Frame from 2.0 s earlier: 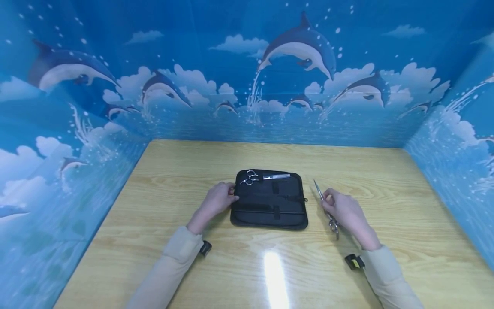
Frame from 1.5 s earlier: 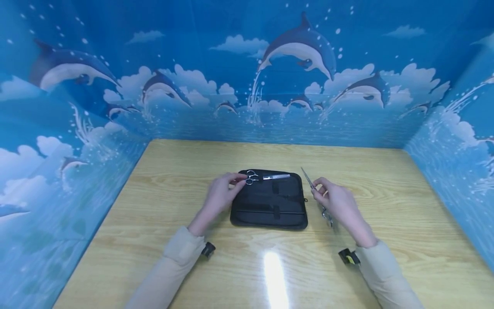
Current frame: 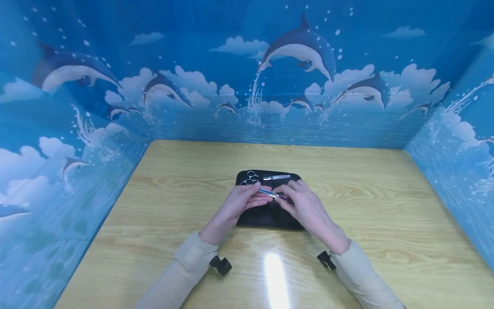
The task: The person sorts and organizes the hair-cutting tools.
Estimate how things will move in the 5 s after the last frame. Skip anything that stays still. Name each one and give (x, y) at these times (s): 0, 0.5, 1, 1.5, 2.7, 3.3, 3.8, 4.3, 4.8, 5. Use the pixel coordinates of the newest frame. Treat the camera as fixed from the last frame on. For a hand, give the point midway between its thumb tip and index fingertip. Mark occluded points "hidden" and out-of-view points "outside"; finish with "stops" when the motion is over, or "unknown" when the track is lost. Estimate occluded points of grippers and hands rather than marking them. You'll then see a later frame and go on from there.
silver hair-cutting scissors: (276, 196) (274, 182) (274, 182) (274, 182) (308, 180) (310, 189) stops
left hand: (264, 186) (252, 176) (253, 176) (253, 176) (238, 184) (237, 194) stops
right hand: (275, 197) (295, 171) (292, 176) (289, 176) (323, 175) (327, 180) (321, 188) (321, 192) stops

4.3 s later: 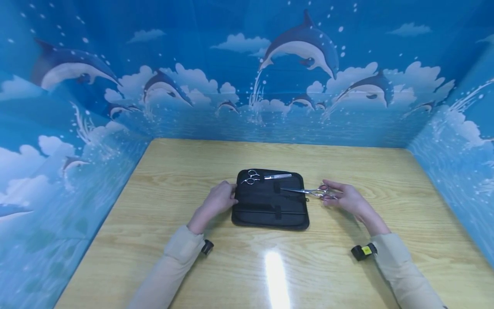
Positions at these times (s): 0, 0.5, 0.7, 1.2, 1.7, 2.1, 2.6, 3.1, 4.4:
silver hair-cutting scissors: (309, 191) (309, 191) (309, 191) (302, 190) (299, 190) (297, 189) (294, 188) stops
right hand: (323, 192) (322, 192) (322, 192) (315, 190) (312, 189) (312, 189) (309, 189) stops

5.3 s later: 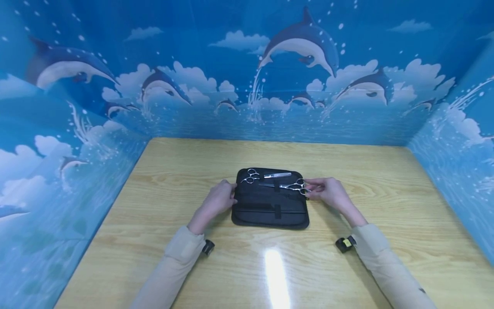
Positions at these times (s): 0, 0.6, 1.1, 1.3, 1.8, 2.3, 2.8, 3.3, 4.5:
silver hair-cutting scissors: (286, 186) (285, 186) (283, 186) (283, 187) (282, 187) (281, 187) (279, 186) (277, 187) (272, 187)
right hand: (306, 188) (304, 188) (302, 188) (301, 188) (301, 187) (299, 187) (297, 186) (295, 186) (291, 187)

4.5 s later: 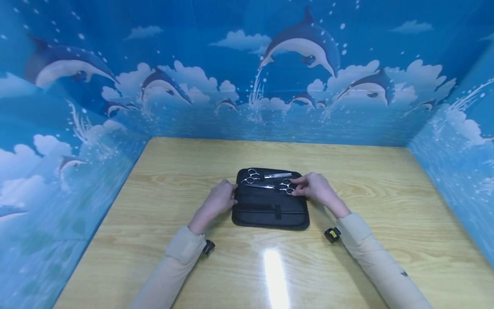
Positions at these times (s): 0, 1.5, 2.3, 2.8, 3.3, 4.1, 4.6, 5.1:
silver hair-cutting scissors: (272, 187) (271, 186) (271, 186) (272, 187) (272, 187) (272, 183) (272, 179) (271, 177)
black zippered tool case: (271, 198) (271, 198) (271, 199) (270, 199) (271, 199) (271, 195) (271, 190) (270, 188)
left hand: (236, 194) (236, 194) (237, 188) (238, 177) (242, 174) (240, 169) (240, 165) (240, 163)
right hand: (291, 187) (288, 187) (294, 183) (304, 181) (301, 182) (304, 176) (304, 171) (304, 168)

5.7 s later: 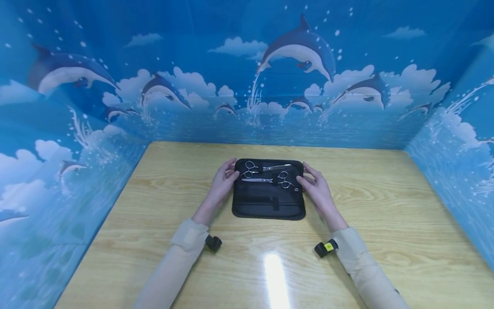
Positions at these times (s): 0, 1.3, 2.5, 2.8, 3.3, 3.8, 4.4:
black zippered tool case: (269, 190) (269, 198) (269, 201) stops
left hand: (236, 165) (245, 176) (245, 207) (245, 209) (255, 200) (267, 202) (267, 203)
right hand: (302, 169) (301, 176) (303, 203) (302, 207) (309, 194) (305, 193) (305, 193)

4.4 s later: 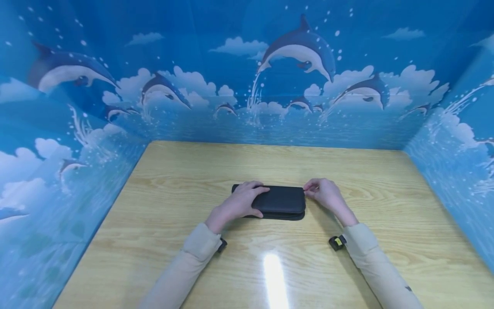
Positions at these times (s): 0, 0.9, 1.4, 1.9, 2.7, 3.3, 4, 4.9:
right hand: (305, 192) (304, 193) (307, 194) (307, 196) (309, 198) (310, 201) (310, 209) (308, 212)

